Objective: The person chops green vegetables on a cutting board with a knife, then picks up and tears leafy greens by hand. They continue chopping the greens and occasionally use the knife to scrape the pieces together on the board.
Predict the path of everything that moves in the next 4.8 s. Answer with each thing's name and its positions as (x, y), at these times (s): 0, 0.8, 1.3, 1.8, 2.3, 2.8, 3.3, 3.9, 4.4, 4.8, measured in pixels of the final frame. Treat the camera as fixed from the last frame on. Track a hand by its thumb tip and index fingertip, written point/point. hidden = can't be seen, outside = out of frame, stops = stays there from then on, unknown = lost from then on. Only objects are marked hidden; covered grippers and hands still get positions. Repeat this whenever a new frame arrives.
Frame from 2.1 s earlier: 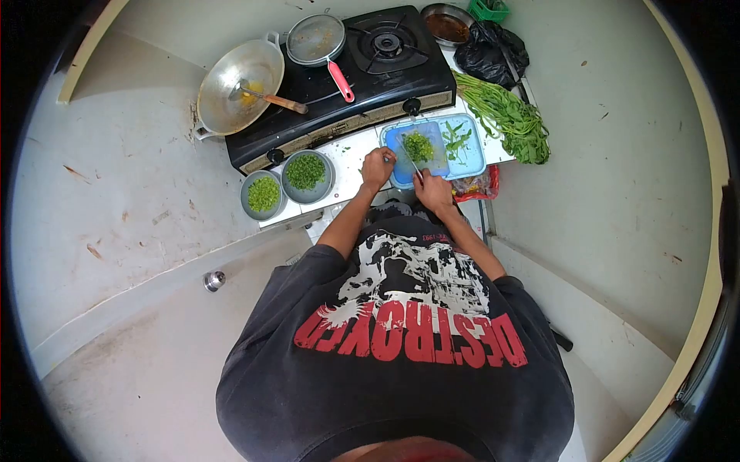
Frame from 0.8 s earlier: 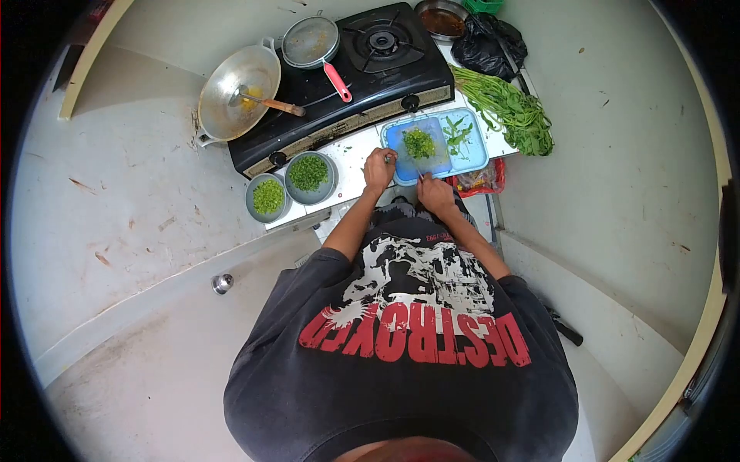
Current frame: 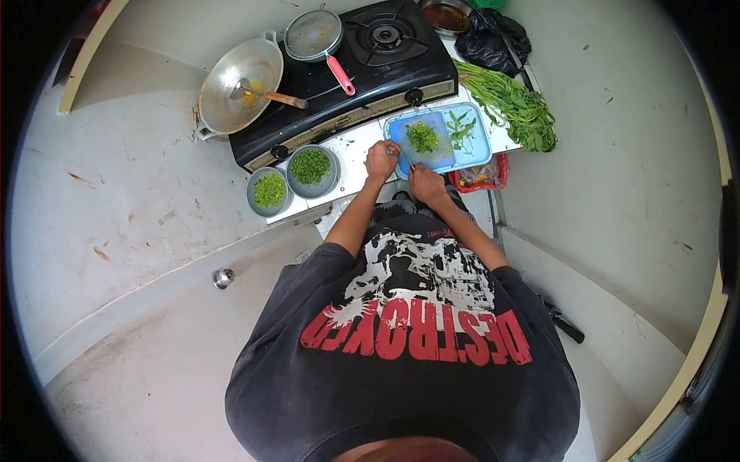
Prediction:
red-handled kitchen knife: (409, 161) (410, 165) (416, 163) (409, 163) (417, 159) (407, 163) (432, 148) (452, 153) (439, 157) (431, 165)
small bunch of green stems: (393, 149) (393, 151) (394, 151) (395, 152) (393, 151) (363, 167) hidden hidden hidden (398, 154)
left hand: (396, 151)/(397, 149) (395, 153)/(398, 150) (393, 151)/(398, 150) (395, 151)/(397, 151) (393, 154)/(396, 150) (369, 162)/(369, 160) (397, 160)/(411, 145) (412, 142)/(428, 116) (404, 143)/(405, 111) (401, 156)/(402, 153)
right hand: (409, 171)/(420, 171) (410, 174)/(420, 175) (416, 174)/(426, 175) (409, 173)/(419, 173) (417, 169)/(427, 171) (407, 172)/(418, 172) (437, 165)/(444, 161) (448, 168)/(450, 176) (443, 165)/(446, 183) (430, 179)/(440, 189)

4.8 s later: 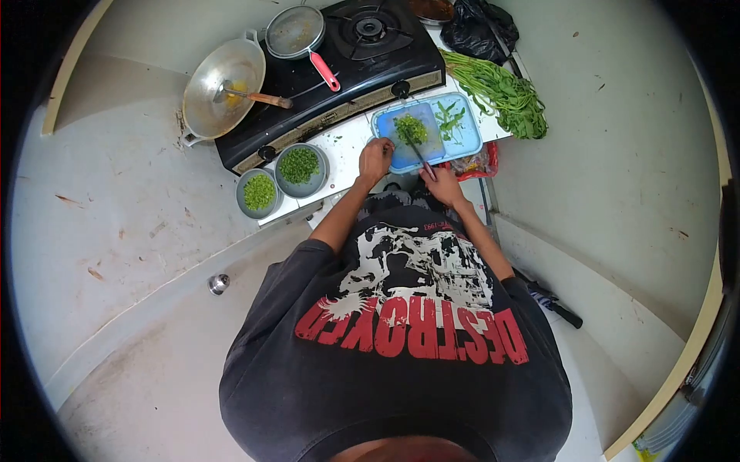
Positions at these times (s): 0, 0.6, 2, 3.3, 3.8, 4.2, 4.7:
red-handled kitchen knife: (421, 157) (410, 163) (408, 165) (402, 158) (405, 165) (403, 163) (405, 155)
right hand: (420, 172)/(431, 182) (412, 177)/(425, 179) (410, 178)/(422, 179) (403, 170)/(415, 173) (406, 178)/(417, 179) (404, 175)/(415, 179) (407, 168)/(418, 171)

